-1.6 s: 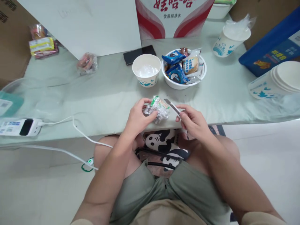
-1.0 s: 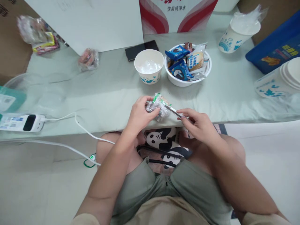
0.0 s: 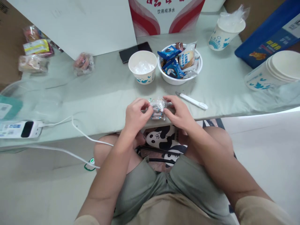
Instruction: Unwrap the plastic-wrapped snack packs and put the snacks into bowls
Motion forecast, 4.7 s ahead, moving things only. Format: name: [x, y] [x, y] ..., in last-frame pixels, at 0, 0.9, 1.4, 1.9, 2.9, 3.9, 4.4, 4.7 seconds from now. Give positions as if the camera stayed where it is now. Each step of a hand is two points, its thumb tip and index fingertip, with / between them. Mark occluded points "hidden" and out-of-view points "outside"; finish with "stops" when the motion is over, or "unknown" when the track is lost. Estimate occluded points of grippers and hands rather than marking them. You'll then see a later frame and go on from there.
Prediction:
green and white snack packets: [157, 109] [156, 108] [153, 106] [155, 105] [156, 106] [163, 103] [170, 97] [173, 98]
clear plastic wrap: [157, 109] [148, 106] [150, 105] [152, 104] [144, 104] [150, 104] [155, 100] [158, 103]
left hand: [150, 107]/[150, 110] [141, 98]/[142, 102] [127, 96]/[129, 99] [131, 104]/[129, 99] [126, 92]/[126, 99] [149, 105]/[147, 105] [158, 120]/[156, 101] [156, 119]/[154, 104]
right hand: [164, 111]/[160, 99] [162, 113]/[163, 112] [173, 105]/[173, 104] [191, 100]/[186, 98] [154, 110]/[154, 113] [159, 114]/[160, 93] [166, 102]/[170, 86] [168, 102]/[175, 86]

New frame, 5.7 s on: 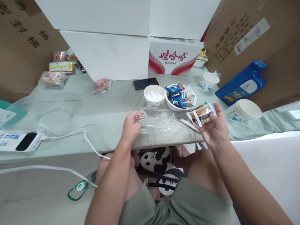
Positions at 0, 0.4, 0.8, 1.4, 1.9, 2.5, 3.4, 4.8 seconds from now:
green and white snack packets: [202, 114] [180, 91] [177, 91] [178, 90] [204, 91] stops
clear plastic wrap: [159, 123] [162, 123] [162, 122] [166, 124] [167, 126] [164, 123] [180, 114] [181, 121]
white bowl of snacks: [180, 99] [180, 99] [180, 99] [179, 101] [177, 99] [204, 100] [209, 99] [209, 99]
left hand: [140, 126]/[140, 121] [141, 127]/[142, 120] [141, 125]/[143, 119] [146, 124]/[149, 119] [146, 125]/[150, 120] [144, 125]/[146, 122] [168, 120]/[167, 119] [161, 114]/[159, 124]
right hand: [208, 111]/[215, 103] [181, 88]/[178, 82] [174, 84]/[173, 81] [169, 94]/[169, 84] [174, 109]/[172, 95] [200, 109]/[201, 95] [192, 122]/[189, 108] [200, 122]/[202, 132]

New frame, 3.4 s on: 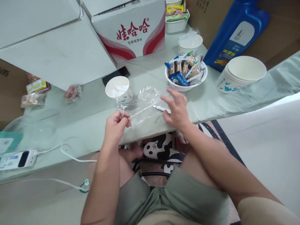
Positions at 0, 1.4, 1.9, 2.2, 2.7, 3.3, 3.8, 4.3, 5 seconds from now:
clear plastic wrap: [144, 106] [151, 113] [148, 114] [150, 113] [150, 119] [147, 110] [143, 114] [144, 122] [144, 122]
left hand: [128, 118]/[127, 116] [127, 111]/[125, 122] [129, 111]/[128, 121] [127, 114]/[125, 111] [140, 126]/[146, 114] [125, 109]/[125, 111] [137, 117]/[140, 113] [133, 114]/[132, 117] [129, 118]/[132, 115]
right hand: [165, 110]/[157, 95] [174, 109]/[178, 120] [156, 120]/[150, 118] [151, 121]/[148, 119] [150, 109]/[150, 112] [154, 109]/[155, 108] [148, 114]/[148, 110] [152, 107]/[156, 117] [147, 121]/[147, 119]

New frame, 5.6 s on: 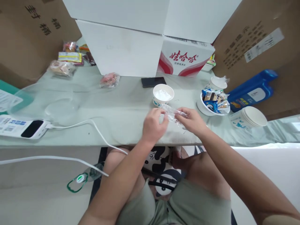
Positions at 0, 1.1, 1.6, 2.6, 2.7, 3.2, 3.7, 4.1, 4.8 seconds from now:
clear plastic wrap: [172, 115] [166, 93] stops
white bowl of snacks: [213, 104] [213, 104] [214, 101] [215, 81] [216, 80] [213, 81] stops
clear plastic bowl: [49, 105] [49, 105] [49, 105] [49, 105] [49, 105] [49, 105] [49, 105] [49, 105] [66, 106]
left hand: [163, 116]/[163, 112] [160, 112]/[159, 108] [210, 102]/[208, 100] [219, 88]/[218, 87] [220, 86]/[219, 87] [222, 82]/[218, 90] [155, 93]/[155, 104] [85, 88]/[92, 103] [16, 112]/[25, 124]
right hand: [173, 116]/[173, 117] [226, 104]/[227, 101] [220, 113]/[223, 111] [215, 104]/[217, 100] [217, 103]/[220, 101] [213, 105]/[215, 103] [194, 117]/[197, 113] [170, 123]/[172, 120] [78, 105]/[81, 110]

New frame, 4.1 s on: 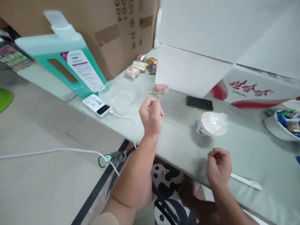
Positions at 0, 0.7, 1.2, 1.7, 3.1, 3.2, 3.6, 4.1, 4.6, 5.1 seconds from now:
white utility knife: [244, 181] [244, 181] [244, 181] [244, 181] [244, 181] [244, 181] [244, 181] [244, 181] [244, 181] [254, 175]
clear plastic bowl: [121, 97] [127, 99] [280, 144] [253, 144] stops
pink snack packets: [160, 89] [160, 89] [160, 89] [160, 89] [165, 90] [171, 91] [202, 115] [211, 139] [195, 131] [200, 136]
clear plastic wrap: [161, 91] [161, 91] [161, 91] [161, 91] [164, 90] [168, 93] [199, 114] [211, 138] [195, 131] [199, 136]
left hand: [158, 98]/[157, 110] [119, 104]/[121, 113] [176, 110]/[174, 119] [202, 123]/[198, 129] [152, 103]/[151, 110] [152, 102]/[151, 110] [169, 101]/[175, 101] [211, 138]/[212, 131] [200, 129]/[196, 131] [204, 138]/[197, 125]
right hand: [209, 154]/[212, 151] [137, 103]/[136, 107] [287, 161]/[280, 155] [235, 132]/[225, 120] [165, 93]/[162, 88] [170, 90]/[170, 86] [211, 120]/[209, 117] [208, 143]/[207, 138] [239, 169]/[235, 163] [255, 172]/[244, 170]

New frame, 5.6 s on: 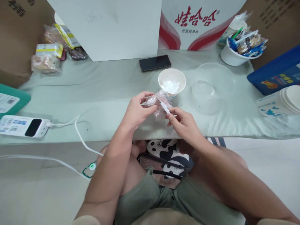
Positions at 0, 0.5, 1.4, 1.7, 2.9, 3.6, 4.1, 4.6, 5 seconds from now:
white utility knife: [166, 109] [188, 117] [216, 117] stops
pink snack packets: [158, 103] [151, 97] [175, 117] [177, 116] [173, 116] [172, 113] [195, 111] [202, 101] [209, 90]
clear plastic wrap: [157, 103] [151, 97] [169, 114] [165, 114] [162, 122] [160, 123] [162, 118] [167, 124] [160, 122]
left hand: [159, 107]/[156, 97] [148, 101]/[141, 90] [155, 102]/[154, 105] [141, 101]/[141, 101] [161, 113]/[159, 116] [164, 109]/[158, 112] [153, 101]/[148, 103] [158, 106]/[154, 110] [154, 102]/[155, 110]
right hand: [166, 114]/[165, 116] [188, 121]/[185, 122] [197, 122]/[193, 124] [209, 117]/[200, 120] [179, 125]/[170, 120] [175, 118]/[170, 108] [206, 108]/[191, 95] unknown

